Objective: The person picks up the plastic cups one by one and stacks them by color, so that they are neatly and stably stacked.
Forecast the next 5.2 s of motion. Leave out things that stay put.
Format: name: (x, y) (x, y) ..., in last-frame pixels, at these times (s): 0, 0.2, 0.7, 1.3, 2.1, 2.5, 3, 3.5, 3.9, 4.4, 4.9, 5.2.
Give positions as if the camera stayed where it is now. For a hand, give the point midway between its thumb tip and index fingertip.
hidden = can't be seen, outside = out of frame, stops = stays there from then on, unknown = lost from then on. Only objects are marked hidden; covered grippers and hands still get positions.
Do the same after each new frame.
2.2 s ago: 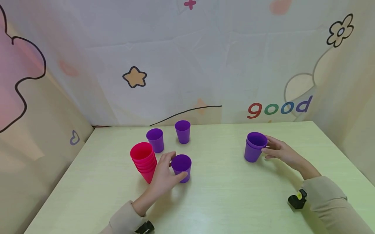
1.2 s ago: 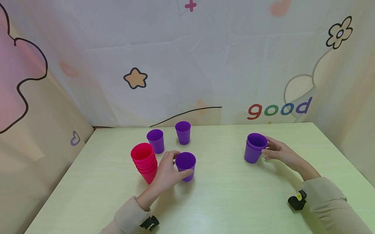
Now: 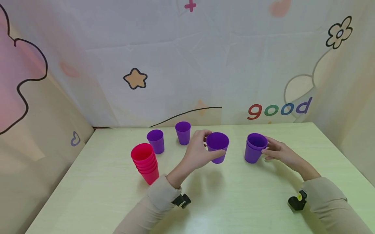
purple plastic cup: (217, 147) (223, 143) (232, 134) (238, 118) (243, 116) (248, 118) (249, 120) (254, 123) (257, 125) (258, 132) (258, 137) (259, 139)
left hand: (218, 141) (223, 138) (232, 129) (237, 113) (242, 110) (246, 113) (247, 114) (252, 118) (255, 120) (257, 126) (256, 133) (255, 135)

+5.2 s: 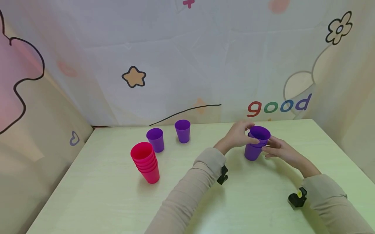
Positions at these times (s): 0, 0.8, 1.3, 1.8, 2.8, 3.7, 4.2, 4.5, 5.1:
left hand: (255, 133) (243, 136) (225, 140) (212, 141) (183, 128) (184, 125) stops
right hand: (258, 140) (258, 139) (258, 140) (258, 139) (258, 139) (258, 139) (262, 132) stops

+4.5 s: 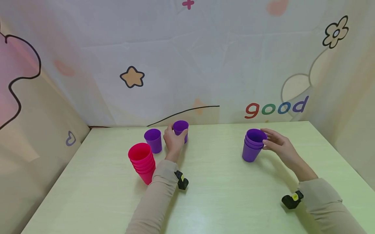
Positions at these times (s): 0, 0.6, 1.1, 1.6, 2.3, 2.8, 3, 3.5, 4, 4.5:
purple plastic cup: (181, 131) (184, 129) (190, 126) (196, 122) (211, 117) (221, 113) (228, 113) (246, 118) (252, 123) (252, 126)
left hand: (183, 126) (185, 124) (191, 121) (196, 117) (210, 112) (220, 108) (226, 108) (242, 114) (247, 118) (247, 121)

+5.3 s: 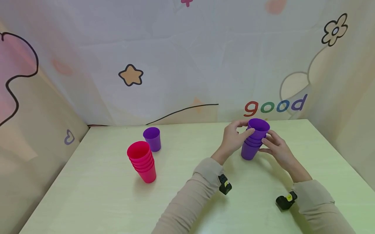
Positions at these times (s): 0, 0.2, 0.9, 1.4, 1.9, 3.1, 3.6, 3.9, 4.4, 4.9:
left hand: (250, 125) (249, 125) (243, 129) (232, 133) (220, 140) (174, 152) (149, 150) (138, 147) (141, 151) (146, 155)

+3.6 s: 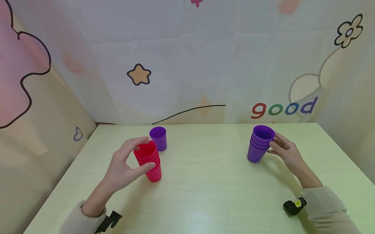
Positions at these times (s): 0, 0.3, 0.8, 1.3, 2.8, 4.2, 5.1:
stack of red cups: (149, 160) (149, 160) (149, 160) (151, 161) (171, 149) (186, 143) (186, 143)
left hand: (156, 149) (145, 146) (147, 150) (153, 154) (173, 142) (188, 136) (179, 139)

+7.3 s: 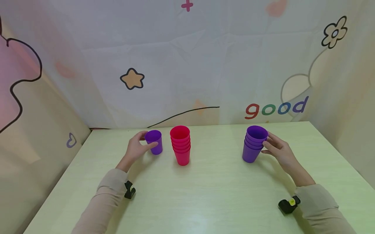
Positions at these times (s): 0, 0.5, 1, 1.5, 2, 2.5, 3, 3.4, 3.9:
purple plastic cup: (155, 142) (155, 142) (154, 141) (152, 148) (155, 155) (162, 155) (175, 152) (188, 146) (202, 140)
left hand: (157, 136) (159, 136) (158, 136) (156, 141) (158, 147) (164, 148) (176, 145) (188, 140) (201, 134)

